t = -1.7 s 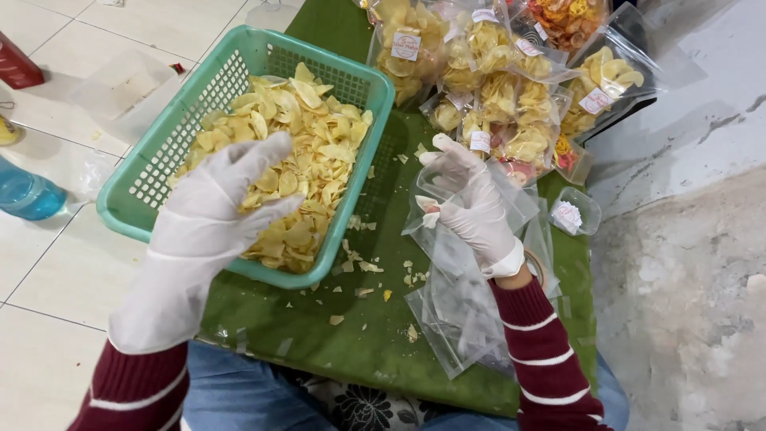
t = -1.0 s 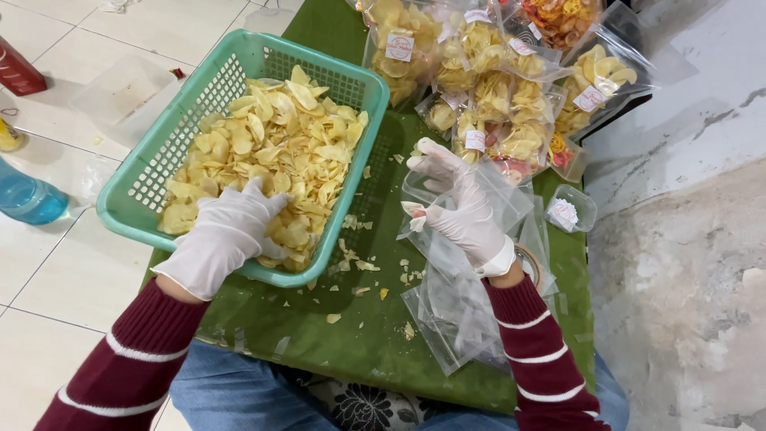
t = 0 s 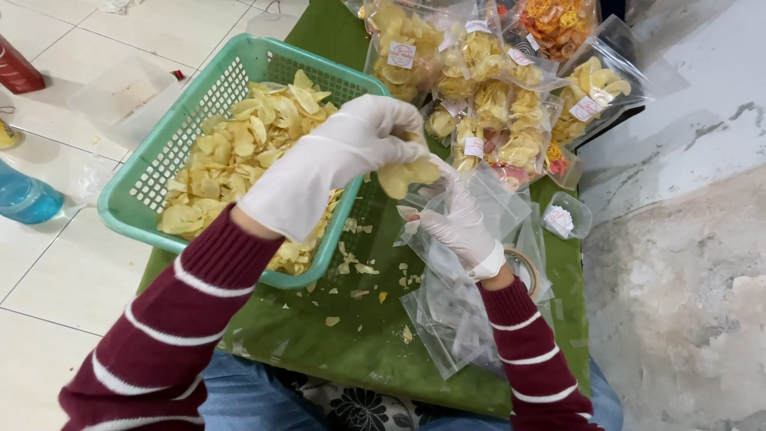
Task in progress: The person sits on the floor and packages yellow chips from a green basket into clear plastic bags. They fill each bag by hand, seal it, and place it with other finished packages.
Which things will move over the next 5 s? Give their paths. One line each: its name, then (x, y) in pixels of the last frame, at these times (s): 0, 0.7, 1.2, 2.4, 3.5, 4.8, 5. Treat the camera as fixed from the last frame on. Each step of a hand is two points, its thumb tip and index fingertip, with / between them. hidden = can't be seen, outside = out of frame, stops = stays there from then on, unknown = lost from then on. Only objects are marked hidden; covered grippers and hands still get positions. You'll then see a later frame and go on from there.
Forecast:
clear plastic bag: (460, 210) (464, 209) (465, 209) (453, 196) stops
small handful of yellow chips: (407, 172) (427, 170) (429, 169) (439, 204) (441, 205) (428, 207) (427, 207)
left hand: (419, 165)/(427, 155) (439, 171)/(436, 155) (448, 160)/(431, 126) (377, 182)/(383, 170) (374, 208)/(381, 207) (383, 110)/(377, 103) (317, 158)/(316, 135)
right hand: (390, 215)/(419, 152) (391, 223)/(416, 168) (389, 221)/(416, 162) (436, 187)/(468, 139) (451, 192)/(484, 135) (431, 195)/(464, 140) (428, 199)/(459, 142)

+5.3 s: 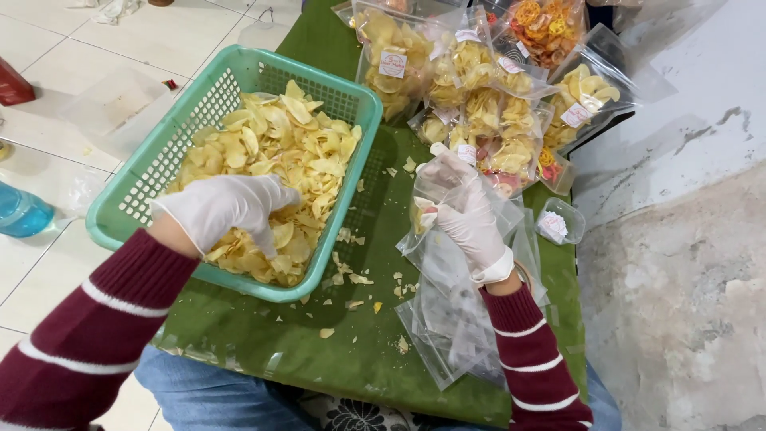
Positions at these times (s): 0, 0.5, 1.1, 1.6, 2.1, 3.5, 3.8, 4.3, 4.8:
clear plastic bag: (448, 205) (448, 204) (452, 206) (463, 214) (464, 213) (467, 211) (466, 211) (466, 211) (463, 202)
handful of large yellow chips: hidden (289, 213) (339, 168) (456, 146) (449, 178) (444, 160) (438, 189) (430, 189) (427, 209)
left hand: (268, 254)/(301, 200) (294, 234)/(302, 202) (338, 157)/(339, 139) (459, 130)/(444, 109) (448, 160)/(446, 133) (461, 146)/(466, 146) (442, 198)/(435, 159) (458, 203)/(470, 128) (449, 180)/(457, 112)
right hand: (414, 206)/(444, 150) (411, 208)/(441, 149) (406, 214)/(436, 151) (411, 221)/(432, 174) (402, 213)/(430, 174) (400, 208)/(420, 163) (390, 216)/(421, 167) (419, 216)/(438, 163) (415, 204)/(452, 146)

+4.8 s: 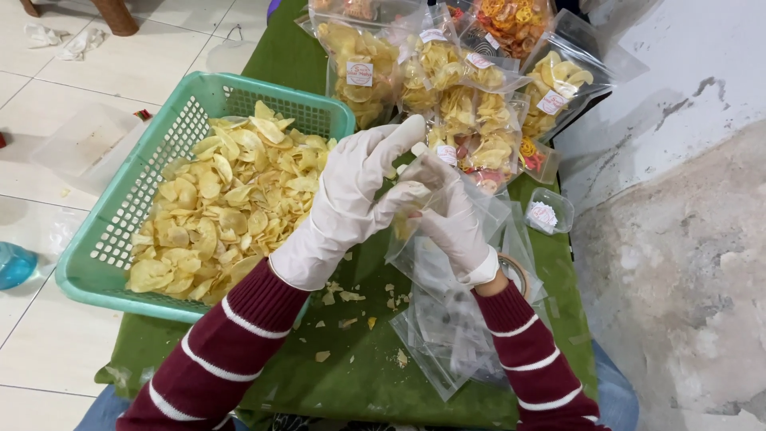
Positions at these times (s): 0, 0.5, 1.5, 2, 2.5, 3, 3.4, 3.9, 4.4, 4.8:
clear plastic bag: (443, 208) (431, 206) (426, 195) (473, 179) (482, 180) (483, 179) (486, 179) (482, 181) stops
handful of large yellow chips: (407, 220) (399, 217) (411, 210) (440, 200) stops
left hand: (420, 193)/(420, 122) (400, 160)/(416, 134) (433, 240)/(410, 118) (402, 196)/(383, 155) (413, 202)/(414, 214) (411, 198)/(413, 212) (413, 198)/(410, 210) (412, 196)/(410, 209) (410, 193)/(405, 199) (409, 194)/(406, 198)
right hand: (395, 216)/(425, 153) (404, 208)/(433, 149) (429, 182)/(452, 139) (521, 150)/(516, 115) (531, 157)/(530, 113) (532, 161)/(535, 113) (531, 163)/(535, 114) (518, 172)/(528, 116) (505, 183)/(520, 119) (511, 180)/(525, 118)

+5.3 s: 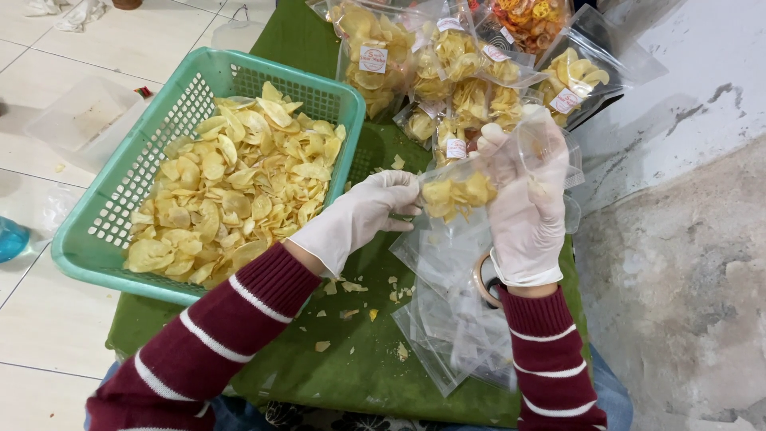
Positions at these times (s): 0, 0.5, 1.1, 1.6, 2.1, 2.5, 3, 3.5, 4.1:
clear plastic bag: (497, 180) (516, 174) (509, 176) (503, 175) (478, 176) (470, 179) (458, 186) (453, 190) (450, 189)
handful of large yellow chips: (458, 195) (474, 190) (466, 190) (465, 191) (450, 194) (445, 197) (430, 202) stops
left hand: (422, 187)/(422, 191) (432, 188)/(426, 192) (429, 180)/(426, 181) (424, 201)/(427, 212) (410, 211)/(425, 203) (406, 211)/(418, 205) (403, 209)/(402, 214) (409, 210)/(406, 213) (412, 205)/(420, 202)
right hand: (539, 179)/(557, 115) (586, 158)/(578, 109) (573, 157)/(571, 113) (552, 162)/(559, 119) (511, 166)/(527, 121) (499, 173)/(518, 125) (493, 184)/(507, 133) (470, 188)/(494, 135) (450, 186)/(477, 140)

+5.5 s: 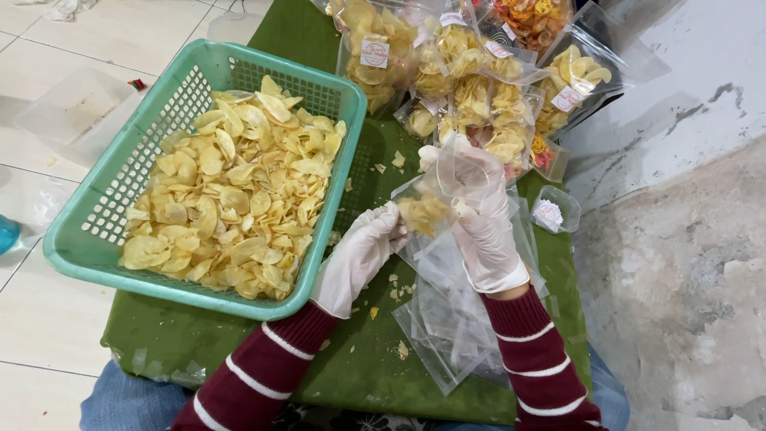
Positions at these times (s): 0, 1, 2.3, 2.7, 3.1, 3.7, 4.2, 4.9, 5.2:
clear plastic bag: (440, 198) (440, 197) (428, 177) (428, 180) (449, 200) (451, 209) (453, 205) stops
handful of large yellow chips: (424, 213) (425, 215) (408, 199) (405, 198) (412, 206) (422, 213) (425, 207) (419, 211) (424, 205)
left hand: (401, 208)/(402, 215) (408, 218)/(404, 221) (384, 202)/(380, 208) (373, 198)/(379, 203) (375, 195)/(378, 204) (388, 208)/(388, 215) (382, 207)/(388, 211) (382, 195)/(387, 177) (380, 189)/(384, 196)
right hand: (446, 200)/(460, 145) (448, 204)/(472, 151) (489, 175)/(482, 133) (490, 171)/(472, 164) (495, 191)/(486, 175) (484, 200)/(483, 188) (498, 190)/(496, 183) (488, 194)/(481, 184) (497, 193)/(486, 182)

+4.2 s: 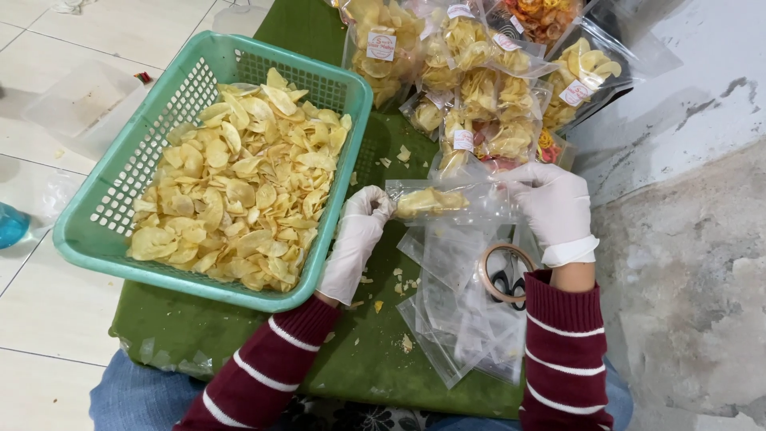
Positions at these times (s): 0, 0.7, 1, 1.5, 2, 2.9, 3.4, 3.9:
left hand: (387, 201)/(392, 205) (387, 189)/(392, 171) (385, 183)/(389, 190) (386, 195)/(390, 201) (392, 189)/(397, 194) (394, 192)/(399, 174) (399, 200)/(399, 210) (392, 188)/(400, 198)
right hand: (505, 184)/(502, 177) (495, 189)/(487, 178) (504, 188)/(493, 176) (486, 199)/(476, 182) (493, 193)/(485, 179) (500, 196)/(496, 177) (493, 201)/(491, 187) (495, 201)/(492, 184)

